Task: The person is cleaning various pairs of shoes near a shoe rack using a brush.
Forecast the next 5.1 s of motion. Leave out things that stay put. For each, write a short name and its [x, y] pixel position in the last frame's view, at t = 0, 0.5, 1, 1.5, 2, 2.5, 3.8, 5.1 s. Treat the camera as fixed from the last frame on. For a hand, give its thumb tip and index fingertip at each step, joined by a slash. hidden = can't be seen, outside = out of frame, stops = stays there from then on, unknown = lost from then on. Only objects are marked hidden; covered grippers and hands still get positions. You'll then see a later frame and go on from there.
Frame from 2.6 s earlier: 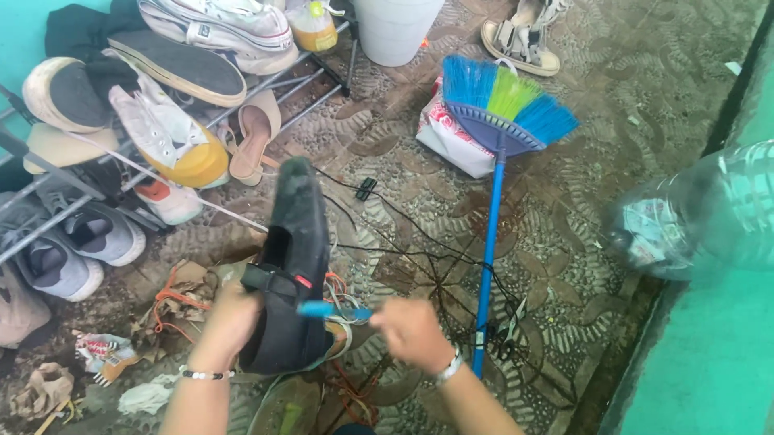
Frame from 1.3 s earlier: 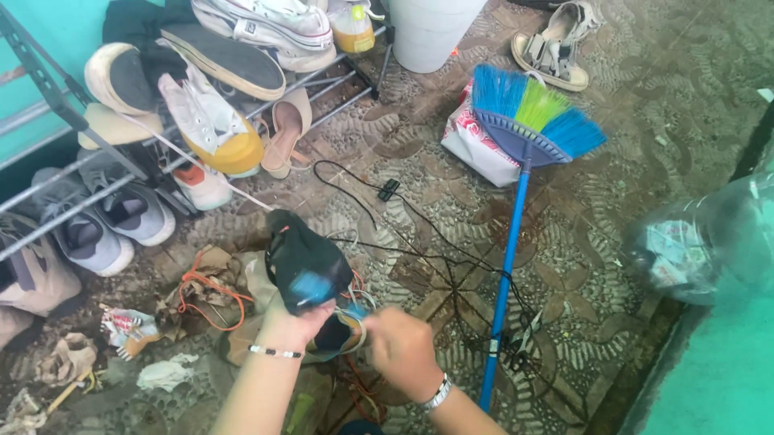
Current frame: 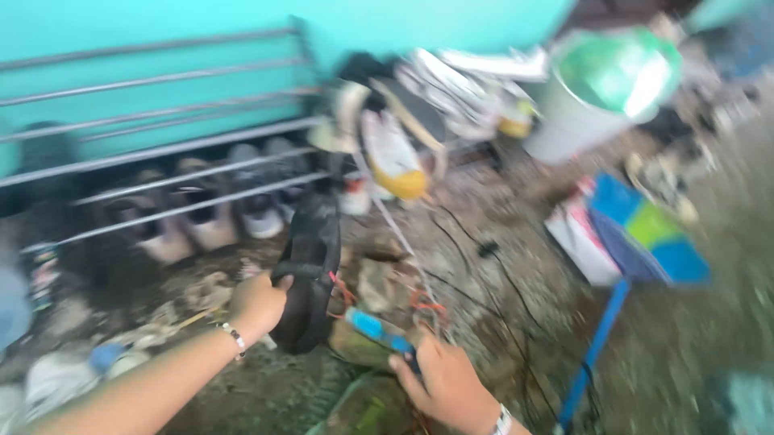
blue toothbrush: [389, 340] [146, 376] [69, 291] [90, 255] [94, 232] [207, 274] [232, 318] [281, 289]
black strap shoe: [308, 272] [191, 239] [165, 194] [126, 186] [109, 178] stops
grey Converse high-top sneaker: hidden [9, 406] [9, 406] [9, 406] [9, 406] [9, 406] [121, 417] [196, 331]
left hand: [289, 276]/[279, 282] [138, 256]/[142, 269] [106, 215]/[111, 225] [70, 216]/[37, 206] [71, 231]/[31, 206] [69, 240]/[22, 218] outside [155, 319]/[157, 314]
right hand: [394, 364]/[412, 344] [189, 377]/[199, 349] [91, 315]/[89, 296] [101, 292]/[87, 252] [115, 272]/[89, 232] [192, 312]/[183, 278] [194, 385]/[214, 359] [204, 369]/[251, 325]

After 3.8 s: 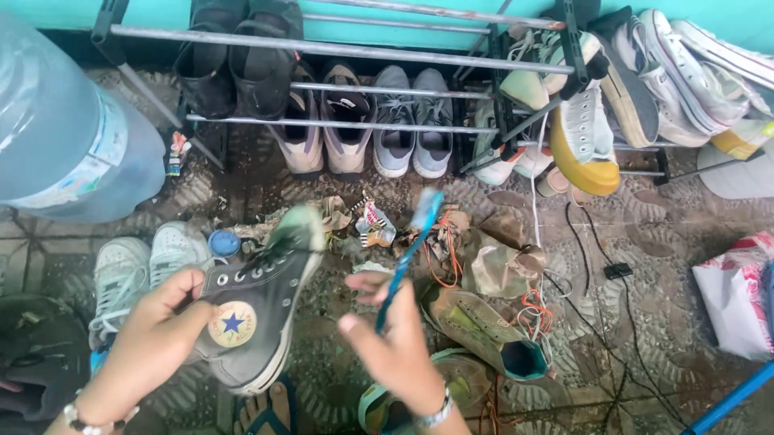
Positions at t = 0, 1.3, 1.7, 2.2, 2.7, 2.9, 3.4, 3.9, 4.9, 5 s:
blue toothbrush: [404, 260] [469, 250] [472, 311] [404, 196] [389, 125] [384, 113] [395, 172] [543, 346] [416, 245] [370, 243]
grey Converse high-top sneaker: [260, 308] [359, 257] [351, 200] [323, 82] [324, 38] [322, 34] [321, 65] stops
left hand: [211, 310]/[204, 305] [356, 240]/[347, 232] [381, 255]/[359, 224] [363, 186]/[354, 145] [337, 107]/[332, 82] [329, 99]/[327, 70] [354, 143]/[344, 104] [355, 415]/[360, 411] outside outside
right hand: [352, 314]/[378, 296] [359, 299]/[425, 276] [361, 277]/[417, 289] [351, 179]/[367, 172] [327, 130]/[352, 128] [331, 120]/[354, 115] [365, 193]/[388, 176] [537, 392]/[556, 395] [415, 304]/[427, 286] [375, 305]/[383, 285]

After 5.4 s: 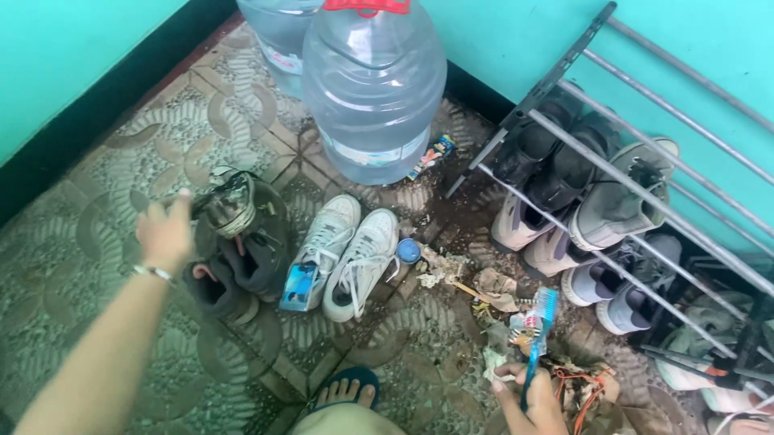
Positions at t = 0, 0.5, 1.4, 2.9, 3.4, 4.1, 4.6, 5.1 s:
blue toothbrush: [537, 344] [619, 388] outside outside outside outside outside outside
dirty dark Converse high-top sneaker: [230, 203] [231, 198] outside outside outside outside outside outside
left hand: [191, 196]/[170, 203] [208, 168]/[194, 173] outside outside outside outside outside outside
right hand: [498, 385]/[520, 380] [573, 428]/[601, 429] outside outside outside outside outside outside

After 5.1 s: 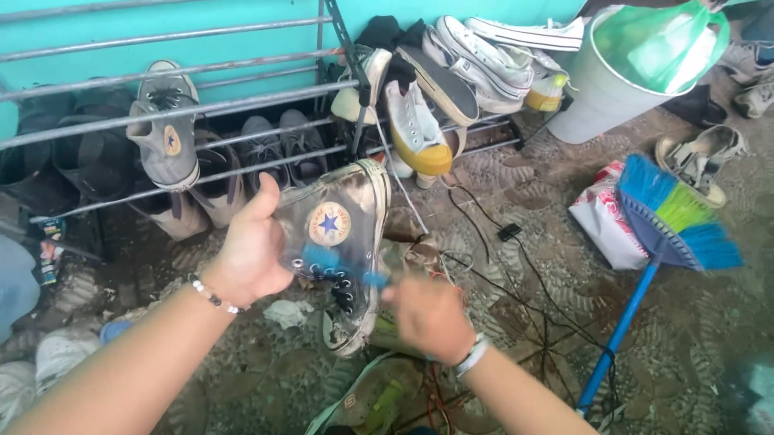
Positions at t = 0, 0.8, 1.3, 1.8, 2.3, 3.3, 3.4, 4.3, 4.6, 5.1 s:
blue toothbrush: [357, 272] [395, 218] [408, 204] [382, 230] [387, 229] [390, 246] [389, 250] [380, 251] [379, 253] [404, 237]
dirty dark Converse high-top sneaker: [339, 248] [329, 242] [344, 247] [347, 250] [332, 210] [303, 203] [304, 203] [296, 204] [298, 211] [306, 248]
left hand: [272, 173]/[334, 190] [278, 180]/[344, 199] [285, 181]/[349, 197] [293, 186]/[358, 199] [324, 228]/[354, 229] [359, 278]/[323, 278] [363, 279]/[347, 260] [361, 290]/[362, 260] [356, 297]/[354, 269] [338, 342]/[342, 315]
right hand: [396, 301]/[395, 297] [420, 256]/[428, 257] [420, 255]/[430, 261] [412, 261]/[422, 269] [421, 273]/[426, 281] [433, 280]/[442, 293] [431, 285]/[437, 296] [425, 287]/[426, 292] [420, 286]/[422, 289] [425, 266]/[432, 265]

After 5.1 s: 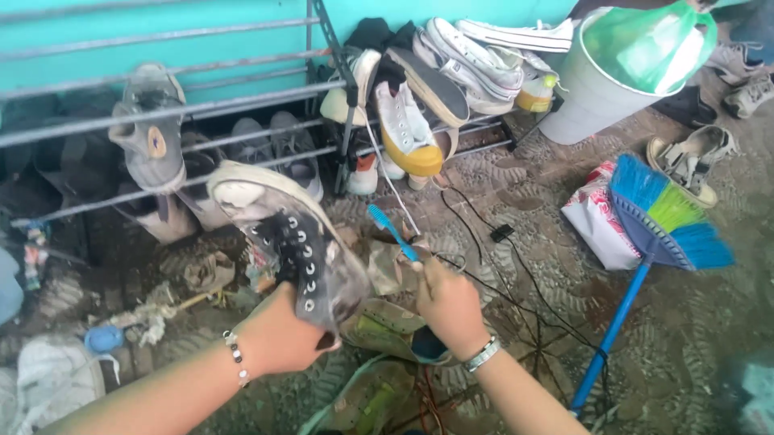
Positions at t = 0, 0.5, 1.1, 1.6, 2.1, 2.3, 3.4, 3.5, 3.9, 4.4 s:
blue toothbrush: [397, 237] [292, 320] [225, 371] [268, 352] [269, 351] [274, 356] [258, 314] [261, 316] [258, 316] [315, 272]
dirty dark Converse high-top sneaker: [296, 248] [276, 341] [273, 344] [267, 351] [270, 353] [266, 362] [278, 356] [280, 358] [274, 352] [274, 299]
left hand: [329, 343]/[333, 316] [258, 426]/[272, 406] outside [259, 400]/[258, 406] [252, 390]/[264, 396] [230, 397]/[235, 394] [239, 366]/[262, 354] [238, 368]/[261, 355] [238, 373]/[265, 354] [234, 333]/[262, 313]
right hand: [417, 266]/[424, 265] [315, 349]/[327, 342] [258, 413]/[263, 388] [287, 402]/[290, 385] [288, 404]/[292, 389] [291, 403]/[295, 389] [313, 309]/[292, 299] [315, 310]/[293, 299] [311, 301]/[294, 295] [338, 286]/[346, 292]

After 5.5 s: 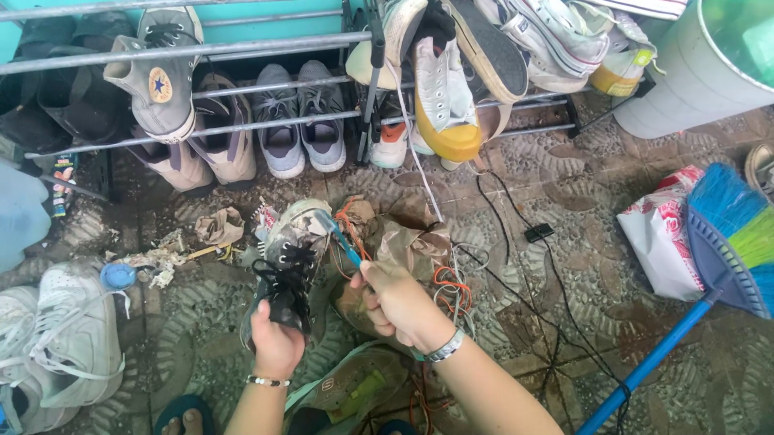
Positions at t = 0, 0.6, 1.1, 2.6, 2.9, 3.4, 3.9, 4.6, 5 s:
blue toothbrush: [343, 242] [343, 265] [329, 274] [369, 235] [359, 243] [324, 261] [373, 234] [377, 220] [382, 212]
dirty dark Converse high-top sneaker: [288, 268] [289, 273] [304, 273] [298, 283] [275, 293] [270, 291] [272, 286] [311, 262] [312, 262]
left hand: [262, 302]/[284, 280] [279, 297]/[299, 277] [252, 288]/[290, 277] [255, 295]/[290, 281] [309, 322]/[307, 306] [330, 335]/[310, 297] [312, 329]/[294, 299] [218, 271]/[279, 241] [218, 269]/[282, 237]
right hand: [362, 269]/[355, 293] [358, 273]/[350, 291] [364, 289]/[366, 285] [383, 274]/[383, 276] [374, 276]/[370, 271] [363, 284]/[355, 278] [382, 261]/[380, 271] [400, 254]/[404, 263] [408, 249]/[407, 253]

